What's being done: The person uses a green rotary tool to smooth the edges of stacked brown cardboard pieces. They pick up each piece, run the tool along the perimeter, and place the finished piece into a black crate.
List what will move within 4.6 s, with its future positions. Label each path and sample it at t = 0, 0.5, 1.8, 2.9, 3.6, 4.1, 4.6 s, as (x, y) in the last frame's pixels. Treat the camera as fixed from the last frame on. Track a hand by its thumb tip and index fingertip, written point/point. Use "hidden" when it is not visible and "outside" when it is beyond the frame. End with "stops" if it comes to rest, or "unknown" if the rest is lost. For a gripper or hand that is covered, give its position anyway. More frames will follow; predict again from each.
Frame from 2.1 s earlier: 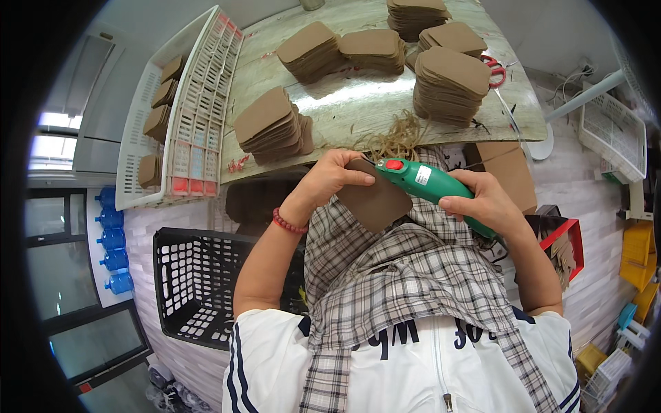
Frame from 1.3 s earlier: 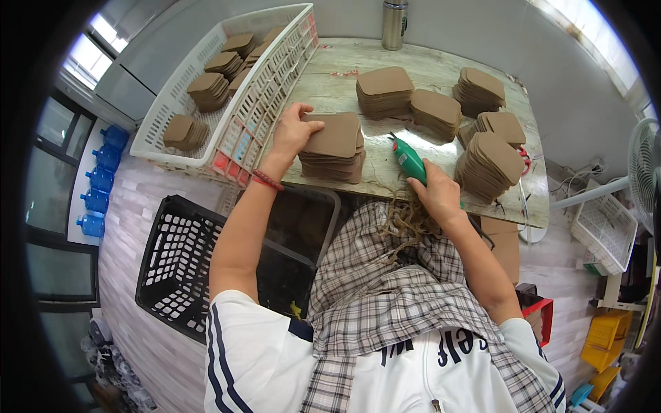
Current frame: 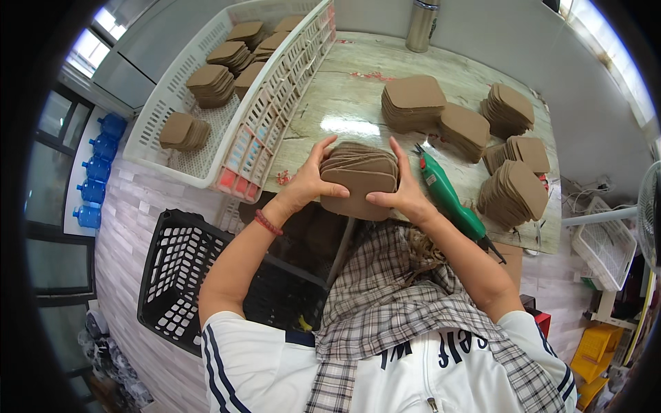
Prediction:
green electric cutter: (444, 196) (444, 196) (444, 196) (444, 196) (444, 185) (455, 200) (472, 231)
stack of brown cardboard pieces: (358, 178) (365, 155) (270, 290) (282, 279) (315, 298) stops
left hand: (351, 195)/(336, 137) (352, 194)/(379, 135) (275, 283)/(239, 296) (294, 269)/(260, 297) (249, 270)/(232, 271) (394, 101)/(395, 85) (416, 87)/(404, 69)
right hand: (367, 199)/(393, 140) (366, 201)/(394, 135) (343, 256)/(331, 209) (407, 257)/(402, 235) (445, 212)/(458, 190) (452, 224)/(468, 203) (468, 250)/(474, 238)

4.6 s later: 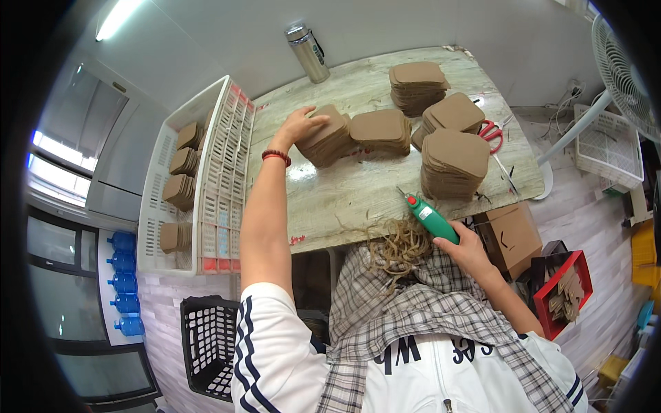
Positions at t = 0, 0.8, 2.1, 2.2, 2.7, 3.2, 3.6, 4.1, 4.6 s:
green electric cutter: (434, 222) (446, 231) (453, 227) (455, 225) (464, 225) (467, 223) (475, 213) (484, 236) (473, 244)
stack of brown cardboard pieces: (324, 136) (372, 179) (369, 202) stops
brown cardboard piece: hidden hidden (371, 177) (371, 175) (382, 155) (401, 171) (419, 198) (408, 208) (415, 235)
left hand: (326, 119)/(313, 107) (384, 169)/(366, 149) (361, 175)/(358, 164) (363, 173)/(359, 161) (374, 157)/(374, 145) (393, 171)/(394, 156) (411, 194)/(406, 175) (387, 201)/(385, 185) (394, 226)/(397, 207)
right hand: (437, 241)/(444, 226) (446, 247)/(453, 236) (460, 240)/(458, 230) (462, 241)/(460, 232) (470, 242)/(465, 234) (472, 240)/(466, 229) (479, 230)/(473, 224) (494, 249)/(487, 244) (483, 258)/(478, 250)

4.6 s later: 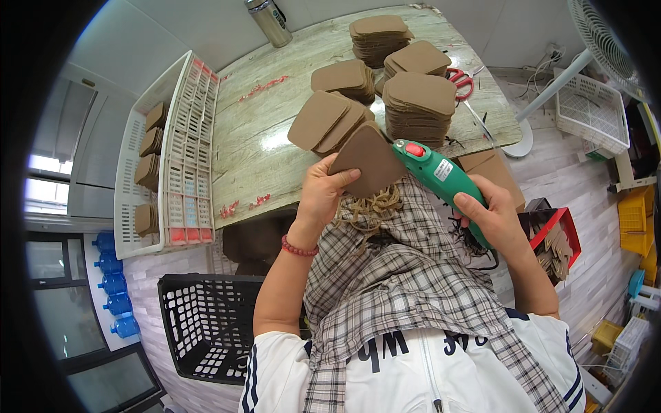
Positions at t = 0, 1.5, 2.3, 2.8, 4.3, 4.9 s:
green electric cutter: (442, 178) (398, 200) (416, 187) (422, 162) (421, 161) (425, 173)
brown cardboard piece: (368, 161) (313, 208) (258, 175) stops
brown cardboard piece: hidden (320, 118) (316, 118) (314, 98) (338, 116) (341, 116)
left hand: (357, 171)/(360, 152) (305, 196)/(306, 182) (309, 130)/(299, 122) (316, 113)/(314, 102) (347, 131)/(339, 115) (350, 131)/(339, 116)
right hand: (456, 196)/(452, 190) (411, 215)/(408, 211) (425, 204)/(425, 199) (432, 183)/(429, 178) (427, 183)/(428, 170) (433, 195)/(437, 177)

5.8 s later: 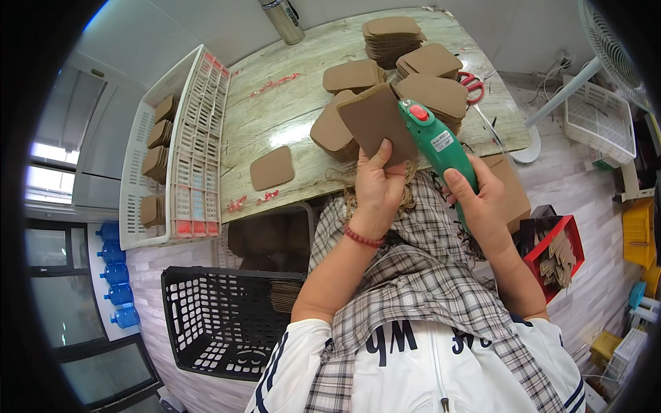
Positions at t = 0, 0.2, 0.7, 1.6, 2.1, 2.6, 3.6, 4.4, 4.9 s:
green electric cutter: (442, 150) (458, 161) (452, 189) (435, 204) (410, 204) (427, 197) (427, 168) (436, 153) (451, 177)
brown cardboard piece: (377, 124) (372, 137) (377, 169) (352, 200) (362, 230) (270, 172) stops
brown cardboard piece: hidden hidden (343, 121) (343, 121) (343, 121) (343, 121) (323, 115) (366, 135) (362, 160)
left hand: (385, 141)/(375, 123) (371, 150)/(366, 135) (366, 181)/(368, 159) (341, 184)/(340, 174) (358, 211)/(360, 186) (285, 147)/(268, 133) (329, 124)/(319, 113) (372, 148)/(360, 130) (356, 171)/(355, 147)
right hand: (448, 173)/(448, 161) (468, 179)/(462, 174) (465, 207)/(461, 201) (453, 217)/(450, 217) (423, 215)/(421, 215) (438, 211)/(436, 209) (436, 187)/(433, 183) (445, 171)/(440, 171) (466, 189)/(458, 189)

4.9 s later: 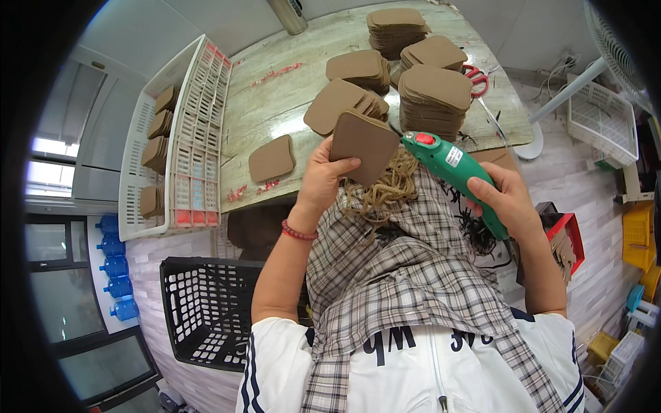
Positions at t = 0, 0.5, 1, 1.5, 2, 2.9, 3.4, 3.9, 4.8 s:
green electric cutter: (454, 167) (438, 173) (436, 187) (428, 195) (404, 191) (425, 185) (435, 163) (438, 161) (455, 157)
brown cardboard piece: (365, 148) (378, 176) (342, 181) (359, 200) (357, 219) (270, 160) stops
brown cardboard piece: hidden (334, 107) (334, 107) (334, 107) (334, 107) (331, 104) (330, 101) (348, 106) (367, 139)
left hand: (359, 160)/(358, 136) (366, 186)/(372, 160) (330, 167)/(326, 161) (353, 185)/(353, 177) (353, 203)/(357, 172) (330, 115)/(314, 107) (331, 108)/(326, 99) (349, 113)/(340, 103) (366, 149)/(362, 130)
right hand: (470, 180)/(462, 180) (453, 189)/(448, 187) (453, 196)/(448, 202) (443, 205)/(443, 212) (416, 201)/(414, 205) (436, 198)/(434, 201) (445, 183)/(442, 178) (447, 180)/(441, 177) (468, 174)/(461, 177)

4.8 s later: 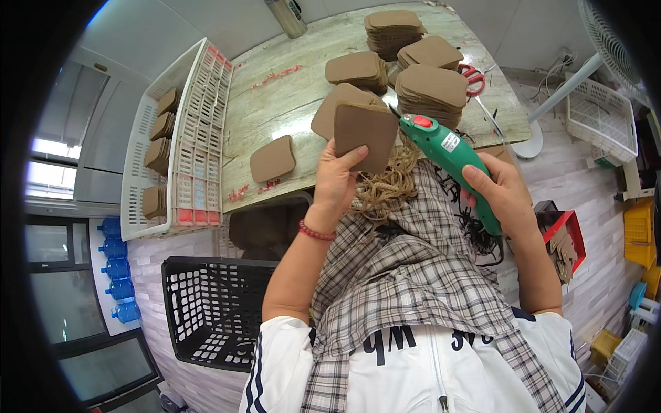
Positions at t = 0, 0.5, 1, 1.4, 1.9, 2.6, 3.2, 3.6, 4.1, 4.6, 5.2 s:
green electric cutter: (451, 153) (439, 170) (437, 176) (430, 182) (424, 189) (425, 188) (434, 189) (437, 168) (438, 161) (441, 150) (457, 166)
brown cardboard piece: (365, 136) (372, 163) (343, 166) (339, 175) (361, 194) (265, 156) (273, 155) stops
brown cardboard piece: hidden (341, 111) (341, 111) (341, 111) (341, 111) (341, 111) (345, 109) (325, 101) (348, 100) (371, 117) (371, 140)
left hand: (365, 147)/(360, 129) (367, 175)/(368, 150) (334, 164)/(327, 155) (331, 165)/(328, 158) (359, 189)/(359, 178) (255, 148)/(252, 143) (343, 123)/(319, 106) (330, 111)/(320, 103) (352, 112)/(340, 100) (377, 131)/(367, 114) (366, 155)/(364, 133)
right hand: (464, 168)/(458, 172) (453, 186)/(449, 182) (454, 185)/(448, 190) (449, 192)/(446, 196) (439, 200)/(439, 201) (438, 200)/(436, 203) (445, 202)/(441, 202) (446, 183)/(443, 185) (447, 182)/(443, 178) (450, 169)/(445, 168) (470, 180)/(464, 179)

